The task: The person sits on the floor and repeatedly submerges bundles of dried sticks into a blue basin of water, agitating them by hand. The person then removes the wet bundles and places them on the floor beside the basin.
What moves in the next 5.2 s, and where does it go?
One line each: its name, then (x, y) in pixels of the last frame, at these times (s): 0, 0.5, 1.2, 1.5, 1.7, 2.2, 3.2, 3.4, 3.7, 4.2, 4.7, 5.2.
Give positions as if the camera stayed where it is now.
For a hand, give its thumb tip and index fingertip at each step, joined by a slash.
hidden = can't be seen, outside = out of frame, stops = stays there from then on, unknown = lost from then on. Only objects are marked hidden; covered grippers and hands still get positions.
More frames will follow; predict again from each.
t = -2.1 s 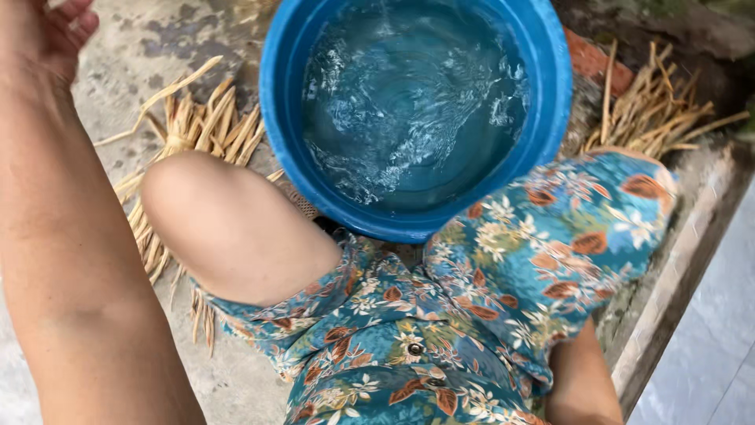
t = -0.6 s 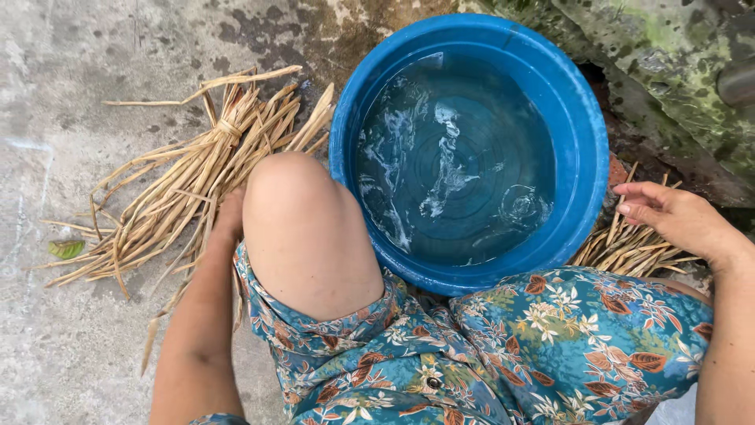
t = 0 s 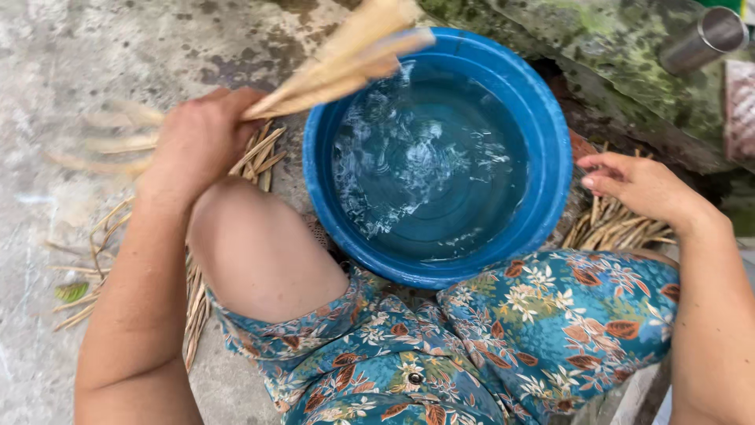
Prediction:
small bunch of dried stalks: (283, 102) (408, 138) (403, 162) (409, 149) (408, 142) (406, 159) (446, 155) (410, 154) (434, 156) (432, 158) (401, 175) (444, 186)
left hand: (256, 124)/(257, 102) (409, 160)/(429, 112) (413, 200)/(401, 206) (411, 197)/(411, 209) (402, 177)/(414, 185) (404, 172)/(415, 178) (426, 180)/(441, 190) (393, 166)/(407, 174) (421, 178)/(438, 187) (422, 207)/(422, 210) (408, 210)/(396, 210) (427, 183)/(426, 189)
right hand: (589, 186)/(584, 168) (507, 157)/(504, 139) (400, 202)/(406, 205) (417, 190)/(413, 186) (393, 181)/(408, 176) (396, 181)/(400, 171) (438, 176)/(440, 170) (396, 182)/(396, 173) (432, 177)/(438, 166) (424, 201)/(426, 195) (431, 193)/(427, 198) (424, 185)/(431, 184)

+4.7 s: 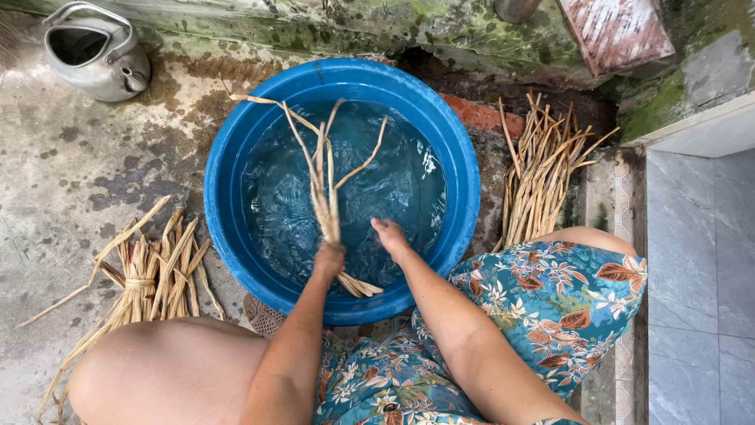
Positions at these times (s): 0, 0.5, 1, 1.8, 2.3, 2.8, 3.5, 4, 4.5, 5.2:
small bunch of dried stalks: (327, 207) (370, 200) (342, 198) (356, 199) (399, 222) (360, 219) (367, 225) (332, 245) (347, 249) (324, 250)
left hand: (348, 237)/(338, 240) (351, 205)/(356, 209) (331, 195)/(359, 192) (353, 203)/(366, 196) (401, 261)/(402, 251) (352, 195)/(369, 190) (369, 203)/(379, 223) (317, 183)/(328, 176) (334, 196)/(358, 191) (335, 187)/(341, 208)
right hand: (361, 212)/(361, 217) (350, 208)/(358, 203) (339, 194)/(349, 179) (353, 196)/(363, 179) (386, 202)/(384, 203) (349, 185)/(359, 171) (362, 169)/(357, 165) (312, 194)/(315, 174) (341, 190)/(341, 176) (441, 158)/(422, 171)

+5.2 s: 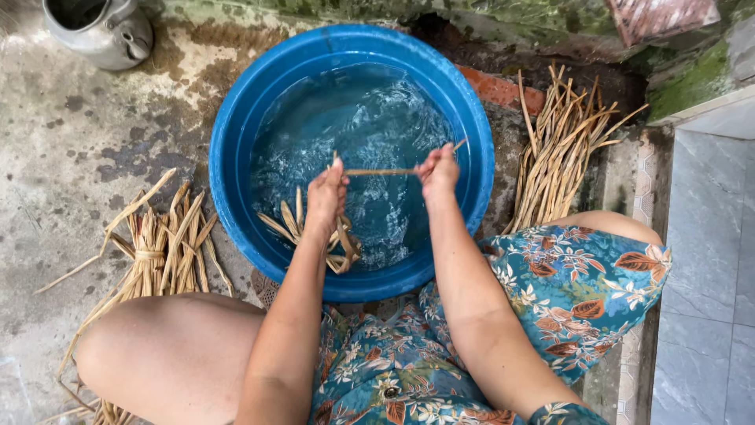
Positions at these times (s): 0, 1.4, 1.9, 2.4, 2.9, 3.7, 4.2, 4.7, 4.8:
small bunch of dried stalks: (330, 227) (359, 165) (362, 166) (362, 171) (354, 169) stops
left hand: (342, 161)/(348, 183) (366, 206)/(369, 209) (349, 189)/(330, 183) (353, 235)/(353, 242) (379, 231)/(377, 240) (372, 214)/(376, 220) (373, 199)/(384, 205) (368, 209)/(369, 221) (379, 216)/(378, 226)
right hand: (454, 133)/(434, 146) (363, 193)/(361, 192) (371, 192)/(373, 188) (377, 191)/(379, 195) (355, 219)/(358, 216) (356, 205)/(355, 210) (355, 182)/(357, 204) (330, 200)/(335, 202) (351, 186)/(348, 189)

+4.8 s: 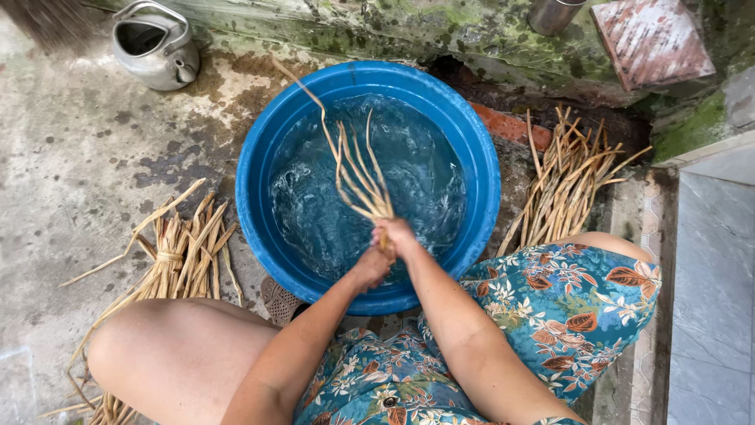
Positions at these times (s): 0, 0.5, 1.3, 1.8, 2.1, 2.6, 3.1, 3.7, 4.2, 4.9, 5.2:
small bunch of dried stalks: (366, 195) (358, 173) (405, 201) (397, 204) (364, 178) (400, 202) (351, 155) (369, 175) (393, 189) (349, 194) (339, 187)
left hand: (392, 244)/(391, 253) (315, 210)/(321, 222) (366, 235)/(365, 248) (387, 250)/(383, 268) (347, 229)/(351, 234) (388, 249)/(380, 267) (345, 212)/(347, 219) (354, 219)/(355, 225) (396, 244)/(394, 250) (375, 240)/(374, 247) (362, 220)/(373, 225)
right hand: (366, 212)/(364, 215) (464, 153)/(440, 160) (468, 145)/(435, 145) (387, 176)/(378, 168) (433, 157)/(399, 164) (402, 167)/(396, 175) (358, 165)/(336, 172) (435, 157)/(412, 168) (396, 153)/(386, 159) (366, 233)/(368, 235) (349, 221)/(348, 221)

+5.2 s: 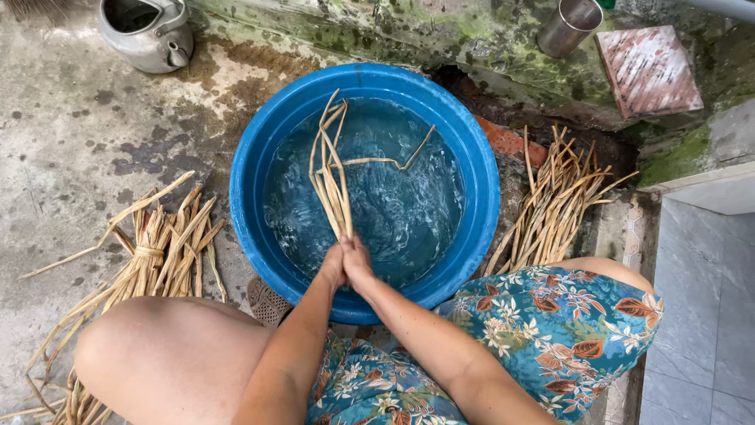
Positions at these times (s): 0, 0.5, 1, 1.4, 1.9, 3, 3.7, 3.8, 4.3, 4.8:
small bunch of dried stalks: (333, 189) (325, 196) (338, 202) (340, 205) (363, 199) (344, 189) (360, 199) (364, 200) (401, 248) (368, 230)
left hand: (354, 224)/(364, 230) (337, 212)/(355, 216) (365, 236)/(364, 239) (361, 234)/(367, 235) (390, 239)/(385, 263) (328, 184)/(357, 191) (366, 201)/(383, 200) (376, 204)/(382, 201) (412, 281)/(401, 278) (367, 196)/(382, 196)
right hand: (341, 225)/(339, 224) (337, 220)/(335, 215) (356, 236)/(349, 242) (342, 261)/(338, 260) (359, 213)/(356, 218) (330, 202)/(328, 189) (364, 193)/(374, 179) (372, 190)/(375, 185) (395, 217)/(391, 223) (362, 191)/(375, 174)

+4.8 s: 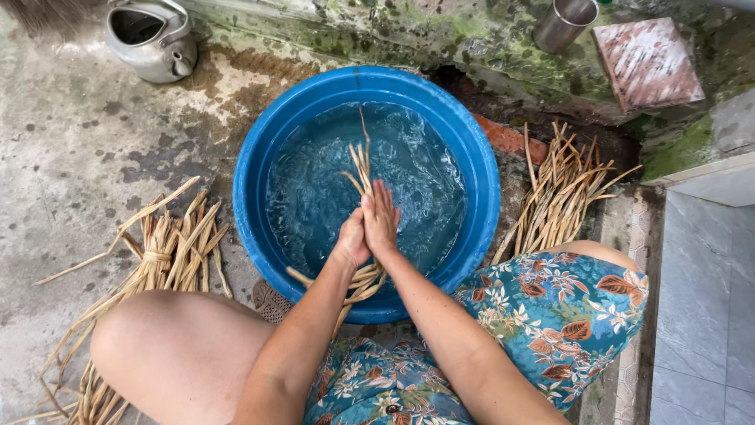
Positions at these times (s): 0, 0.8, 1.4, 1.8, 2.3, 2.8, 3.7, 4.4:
small bunch of dried stalks: (368, 230) (376, 236) (359, 277) (366, 271) (362, 269) (371, 246) (366, 201) (357, 184)
left hand: (366, 196)/(381, 196) (384, 211)/(391, 228) (333, 175)/(316, 153) (351, 195)/(370, 200) (346, 198)/(369, 196) (367, 174)/(373, 170) (380, 266)/(377, 269) (378, 239)/(380, 242)
right hand: (361, 191)/(374, 175) (375, 185)/(372, 180) (330, 196)/(332, 220) (353, 187)/(349, 177) (348, 190)/(358, 171) (448, 149)/(438, 133) (367, 239)/(366, 243) (369, 220)/(365, 219)

